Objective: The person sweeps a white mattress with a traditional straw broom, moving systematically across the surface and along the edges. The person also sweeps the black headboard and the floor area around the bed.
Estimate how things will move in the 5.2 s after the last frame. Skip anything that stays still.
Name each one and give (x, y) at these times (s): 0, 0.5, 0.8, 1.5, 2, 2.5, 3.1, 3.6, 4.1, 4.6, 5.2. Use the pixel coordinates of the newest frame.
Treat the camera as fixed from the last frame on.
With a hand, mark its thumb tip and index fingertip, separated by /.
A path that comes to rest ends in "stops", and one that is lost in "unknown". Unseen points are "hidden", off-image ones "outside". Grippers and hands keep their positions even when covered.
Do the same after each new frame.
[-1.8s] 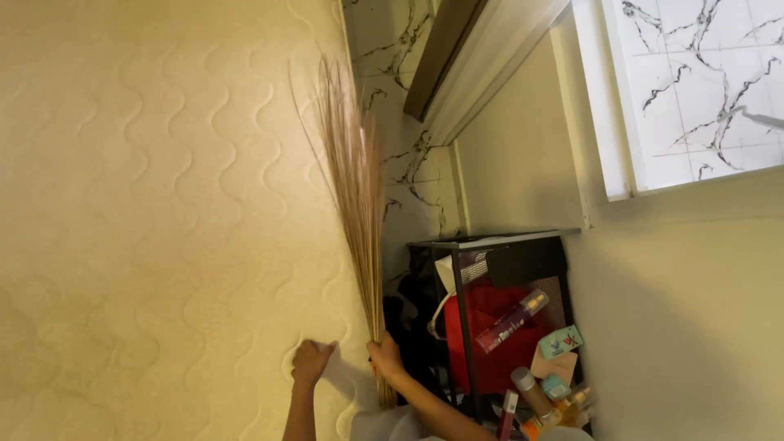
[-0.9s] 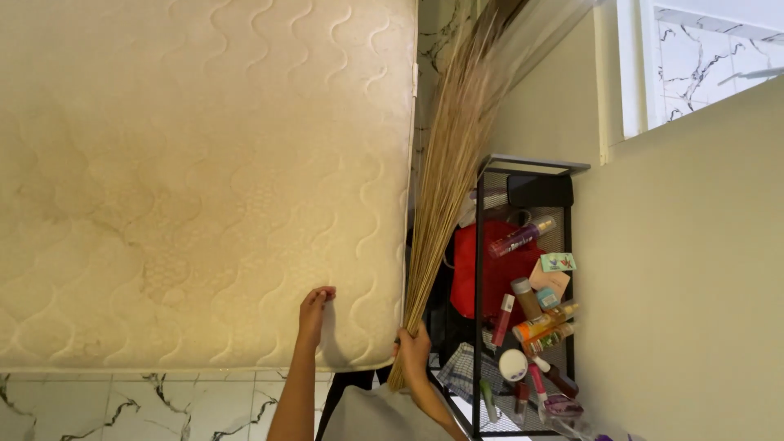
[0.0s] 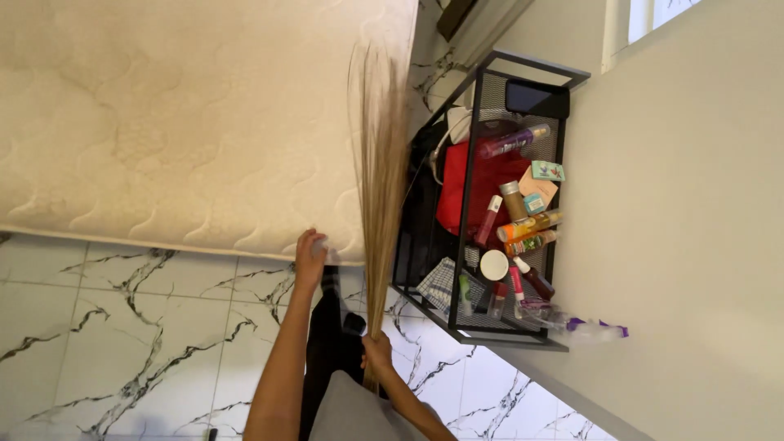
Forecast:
straw broom: (380, 214) (439, 141) (267, 128) (156, 313) (255, 285) (226, 259) (181, 283) (53, 366) (141, 299) outside outside
left hand: (325, 248)/(323, 237) (388, 311)/(376, 292) (328, 276)/(311, 270) (280, 326)/(280, 331) (362, 300)/(369, 302) (328, 267)/(337, 270) (298, 262)/(314, 263) (214, 293)/(224, 291) (199, 282)/(217, 284) (74, 268)/(98, 267) outside/(18, 279)
right hand: (368, 333)/(369, 330) (365, 322)/(375, 304) (358, 302)/(355, 257) (367, 272)/(359, 221) (378, 263)/(367, 215) (401, 261)/(374, 221) (397, 255)/(377, 217) (394, 259)/(371, 229) (386, 246)/(380, 238) (188, 214)/(154, 189) (197, 208)/(167, 192)

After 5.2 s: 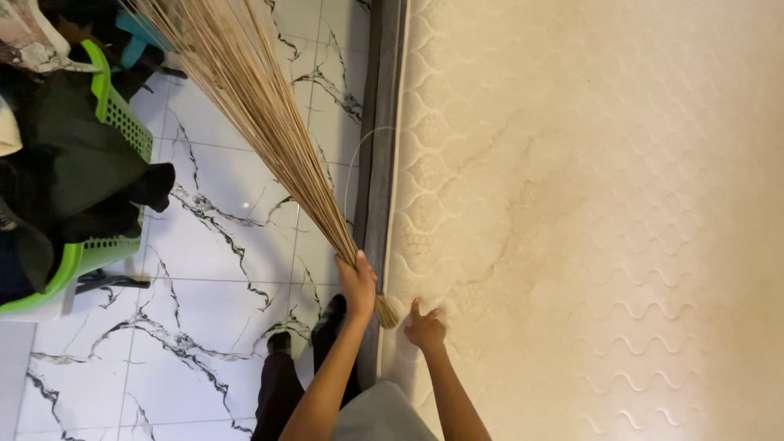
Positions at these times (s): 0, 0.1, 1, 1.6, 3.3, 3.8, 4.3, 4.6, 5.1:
straw broom: (284, 153) (300, 145) (375, 192) (276, 124) (385, 72) outside outside outside outside
left hand: (362, 251)/(357, 252) (373, 253)/(359, 250) (386, 271)/(375, 266) (375, 226)/(363, 229) (403, 134)/(390, 129) (390, 11)/(372, 15) (374, 15)/(364, 19) outside outside

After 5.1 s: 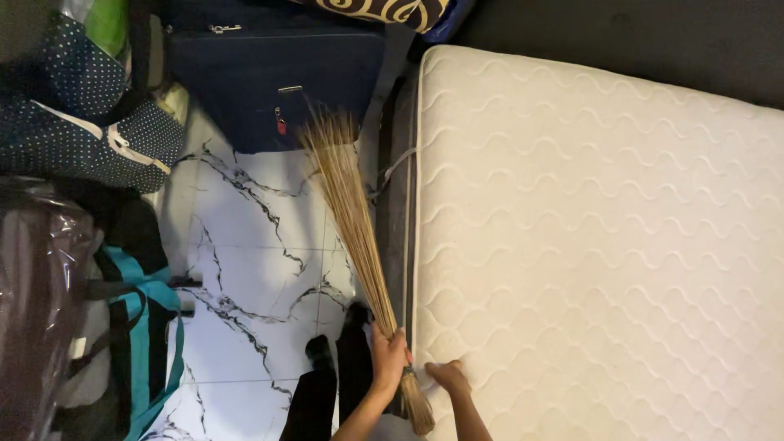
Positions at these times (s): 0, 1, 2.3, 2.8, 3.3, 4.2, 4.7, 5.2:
straw broom: (363, 251) (505, 183) (466, 201) (445, 197) (542, 186) (691, 226) (549, 255) (506, 177)
left hand: (402, 329)/(395, 327) (486, 331)/(470, 294) (394, 311)/(396, 300) (405, 270)/(407, 262) (427, 267)/(431, 262) (489, 221)/(497, 203) (408, 188)/(407, 190) (420, 198)/(424, 198)
right hand: (426, 367)/(459, 367) (473, 318)/(474, 302) (490, 341)/(503, 335) (463, 288)/(473, 280) (502, 295)/(524, 290) (483, 228)/(482, 233) (455, 298)/(455, 301) (461, 250)/(459, 256)

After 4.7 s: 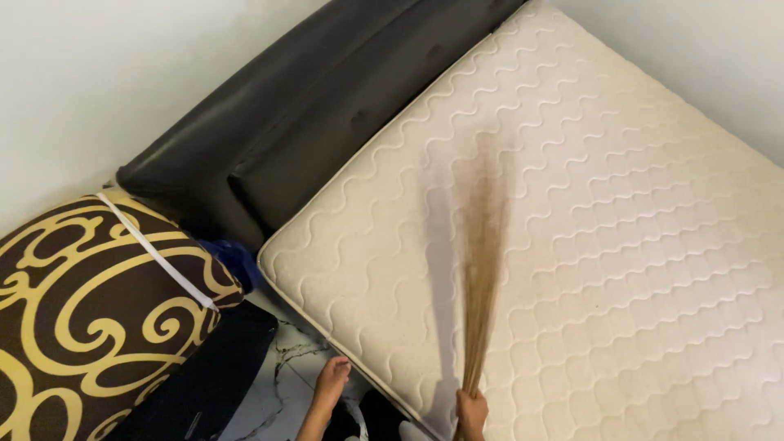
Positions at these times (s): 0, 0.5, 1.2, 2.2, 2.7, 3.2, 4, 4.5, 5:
straw broom: (480, 282) (399, 262) (442, 255) (459, 193) (404, 200) (503, 176) (436, 243) (395, 231) (575, 433)
left hand: (348, 361)/(349, 357) (363, 356)/(365, 348) (366, 339)/(367, 337) (315, 270)/(299, 250) (315, 276)/(297, 253) (313, 274)/(296, 251) (317, 277)/(287, 247) unknown
right hand: (458, 387)/(460, 387) (426, 351)/(429, 353) (439, 334)/(440, 338) (411, 259)/(412, 258) (384, 255)/(387, 256) (420, 227)/(419, 232) (402, 295)/(404, 302) (400, 391)/(409, 393) outside

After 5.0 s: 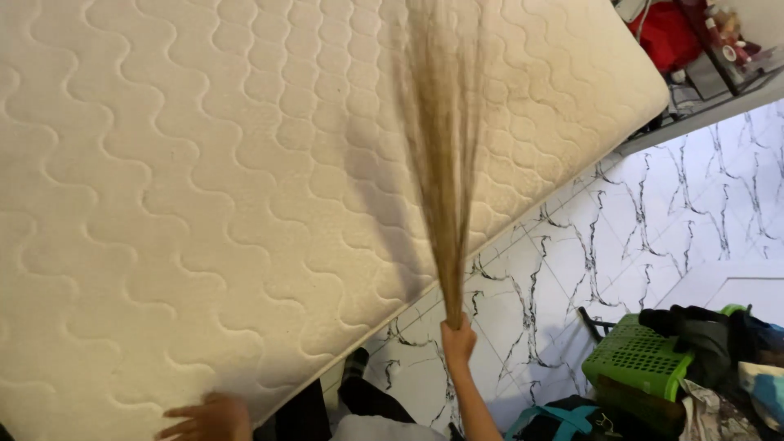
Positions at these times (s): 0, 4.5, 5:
straw broom: (446, 190) (527, 248) (554, 216)
right hand: (444, 320)/(454, 312) (496, 254)/(493, 260) (501, 249)/(499, 256)

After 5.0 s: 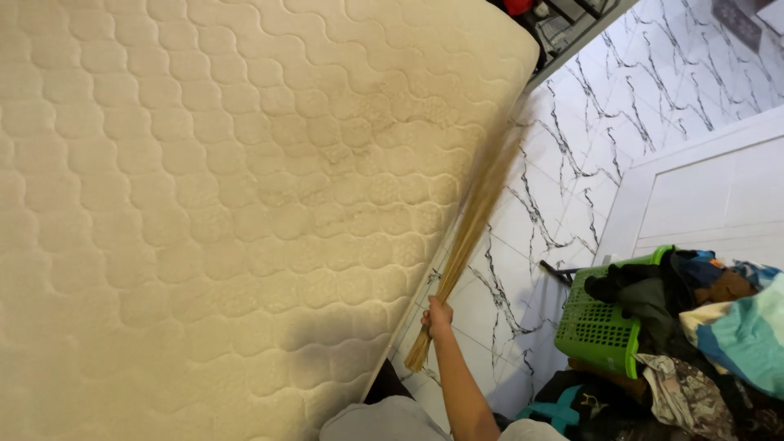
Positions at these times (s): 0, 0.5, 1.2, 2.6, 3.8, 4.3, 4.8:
straw broom: (468, 239) (408, 151) (247, 183) (129, 221) (256, 260) (232, 256) (356, 198)
right hand: (431, 295)/(432, 302) (354, 265)/(357, 265) (247, 258)/(256, 266) (199, 277)/(219, 291) (351, 320)/(364, 320) (351, 326)/(359, 319) (379, 318)/(384, 320)

